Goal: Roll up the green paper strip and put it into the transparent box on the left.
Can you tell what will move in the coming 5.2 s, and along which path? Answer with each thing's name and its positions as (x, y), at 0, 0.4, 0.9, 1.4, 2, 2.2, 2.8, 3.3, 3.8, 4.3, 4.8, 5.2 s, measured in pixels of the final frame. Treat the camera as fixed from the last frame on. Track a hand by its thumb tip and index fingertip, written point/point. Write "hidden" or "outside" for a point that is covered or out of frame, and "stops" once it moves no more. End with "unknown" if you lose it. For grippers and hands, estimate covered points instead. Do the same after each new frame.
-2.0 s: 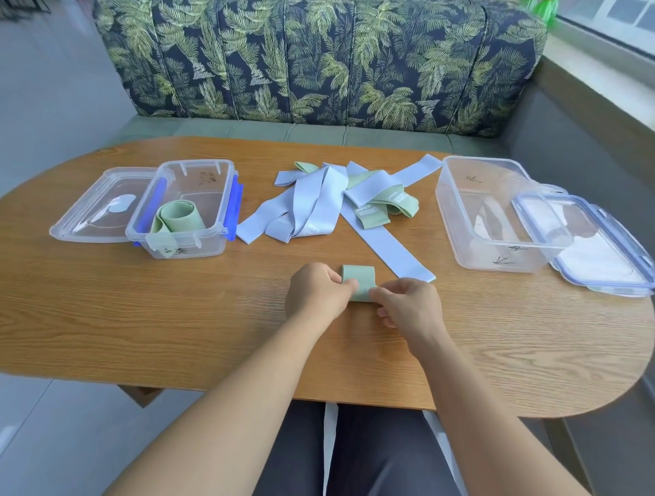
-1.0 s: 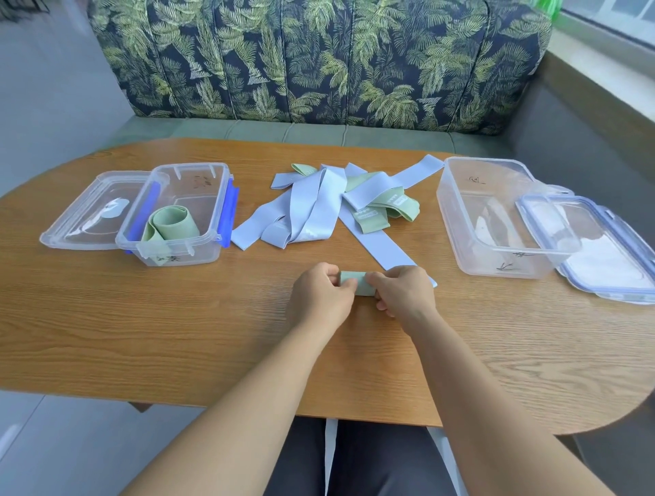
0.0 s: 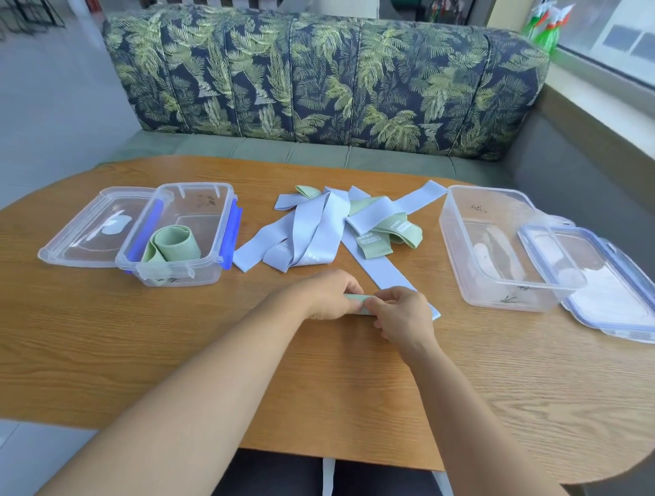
green paper strip: (359, 303) (345, 299) (207, 280) (173, 248) (183, 252) (182, 254) (154, 258) stops
green paper strip: (172, 246) (172, 246) (172, 246) (172, 246) (172, 246) (176, 240) (174, 227) (172, 216) stops
left hand: (373, 301)/(366, 301) (353, 299)/(350, 295) (209, 285)/(224, 272) (173, 251)/(186, 239) (161, 256)/(163, 221) (164, 244)/(162, 227) (161, 234)/(162, 221) (141, 238)/(144, 217) (144, 251)/(145, 226) stops
right hand: (368, 300)/(371, 299) (354, 299)/(355, 294) (219, 281)/(211, 261) (192, 245)/(174, 235) (196, 237)/(187, 234) (190, 243)/(184, 239) (155, 254)/(159, 245) (148, 255)/(158, 251) (139, 259)/(166, 263) (157, 260)/(157, 256) (160, 263)/(152, 262) (154, 263)/(152, 258)

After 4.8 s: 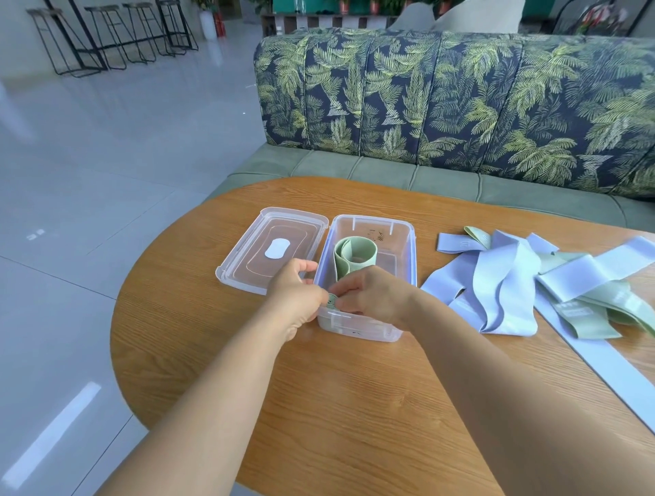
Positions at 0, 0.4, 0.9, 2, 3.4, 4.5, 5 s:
green paper strip: (355, 255) (355, 255) (355, 255) (376, 248) outside (590, 421) (586, 386)
left hand: (323, 298)/(319, 264) (326, 296)/(321, 265) (329, 290)/(325, 266) (311, 243)/(309, 235) (615, 298)/(649, 296) (543, 313)/(537, 311) (525, 284)/(541, 278)
right hand: (338, 305)/(325, 301) (332, 305)/(323, 295) (337, 295)/(336, 306) (412, 197)/(405, 204) outside (624, 476)/(627, 474) (624, 482)/(608, 480)

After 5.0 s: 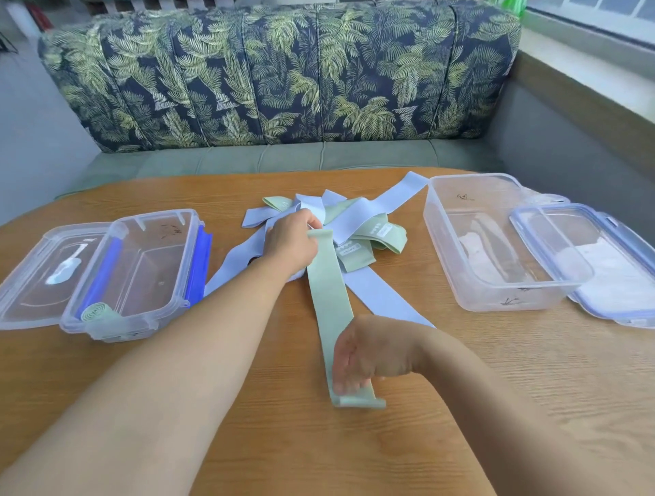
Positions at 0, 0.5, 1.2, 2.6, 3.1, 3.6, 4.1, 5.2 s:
green paper strip: (333, 312) (332, 315) (334, 322) (334, 335) (332, 336) (331, 335) (332, 336) (331, 329)
left hand: (305, 238)/(318, 230) (323, 231)/(320, 215) (333, 319)/(331, 298) (342, 417)/(340, 420) (341, 408)/(336, 412) (338, 417)/(343, 425) (343, 416)/(344, 419) (340, 391)/(343, 392)
right hand: (341, 380)/(338, 383) (339, 386)/(330, 392) (356, 411)/(352, 412) (356, 424)/(356, 427) (360, 409)/(358, 411) (362, 414)/(371, 413) (361, 419)/(368, 423) (364, 402)/(368, 402)

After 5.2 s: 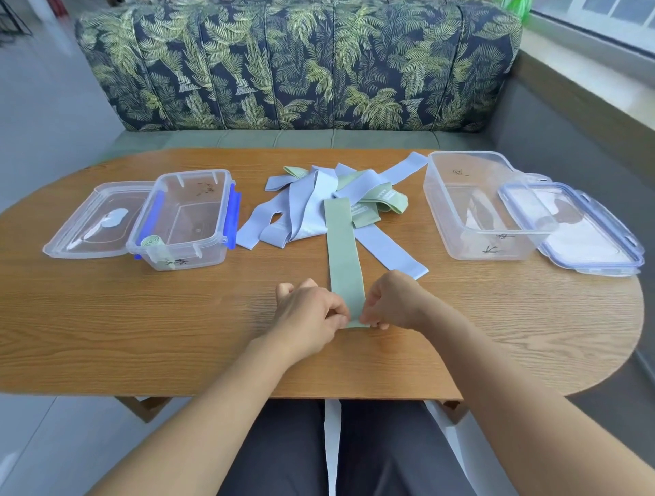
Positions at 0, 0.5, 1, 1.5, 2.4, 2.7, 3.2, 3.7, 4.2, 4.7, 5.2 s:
green paper strip: (344, 262) (344, 260) (345, 260) (344, 258) (344, 256) (344, 255) (344, 254) (350, 276) (349, 274) stops
left hand: (349, 309)/(351, 311) (357, 317)/(357, 317) (356, 313)/(358, 312) (352, 301)/(343, 310) (349, 297)/(352, 301) (348, 294)/(350, 300) (339, 296)/(339, 295) (343, 320)/(345, 321) (344, 307)/(352, 308) (342, 303)/(350, 309) (337, 310)/(338, 308)
right hand: (368, 319)/(371, 319) (366, 320)/(377, 319) (363, 318)/(360, 317) (366, 314)/(371, 314) (368, 307)/(375, 314) (365, 303)/(372, 313) (365, 295)/(369, 314) (373, 319)/(376, 341) (372, 312)/(376, 336) (364, 316)/(356, 318) (365, 308)/(357, 309)

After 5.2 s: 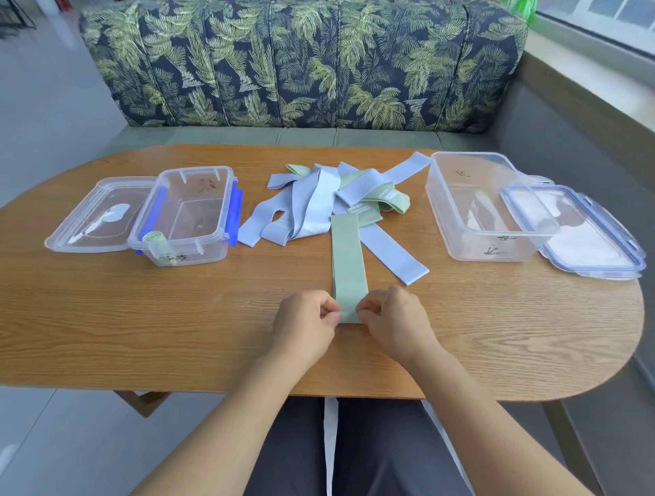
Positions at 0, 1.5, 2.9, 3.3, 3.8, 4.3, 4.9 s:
green paper strip: (349, 269) (347, 267) (348, 263) (347, 261) (349, 273) (344, 290) (342, 284)
left hand: (337, 309)/(338, 306) (333, 297)/(338, 298) (339, 299)/(333, 292) (343, 288)/(334, 288) (345, 301)/(336, 294) (347, 319)/(336, 316) (343, 311)/(332, 310)
right hand: (365, 307)/(357, 308) (364, 303)/(356, 310) (367, 296)/(372, 308) (362, 283)/(373, 304) (367, 297)/(375, 320) (369, 320)/(373, 341) (363, 305)/(370, 320)

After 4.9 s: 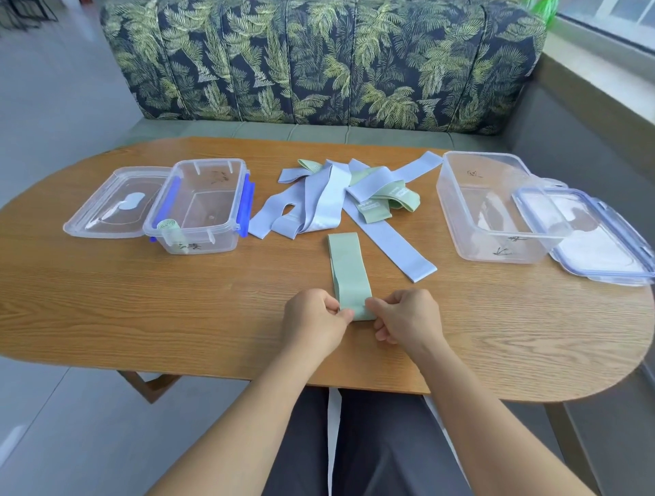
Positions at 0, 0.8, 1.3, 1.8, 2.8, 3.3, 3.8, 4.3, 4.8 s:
green paper strip: (350, 278) (349, 274) (349, 277) (351, 276) (355, 275) (354, 272) (354, 266) (355, 261) (354, 257)
left hand: (350, 305)/(339, 303) (343, 287)/(341, 295) (329, 289)/(329, 291) (329, 290)/(332, 300) (347, 285)/(337, 299) (333, 292)/(348, 293) (341, 274)/(342, 282) (343, 258)/(344, 271) (340, 262)/(346, 271)
right hand: (370, 299)/(376, 314) (365, 284)/(380, 312) (364, 289)/(374, 313) (368, 288)/(377, 310) (369, 300)/(372, 312) (370, 288)/(372, 304) (370, 278)/(372, 293) (368, 275)/(369, 286) (366, 263)/(368, 283)

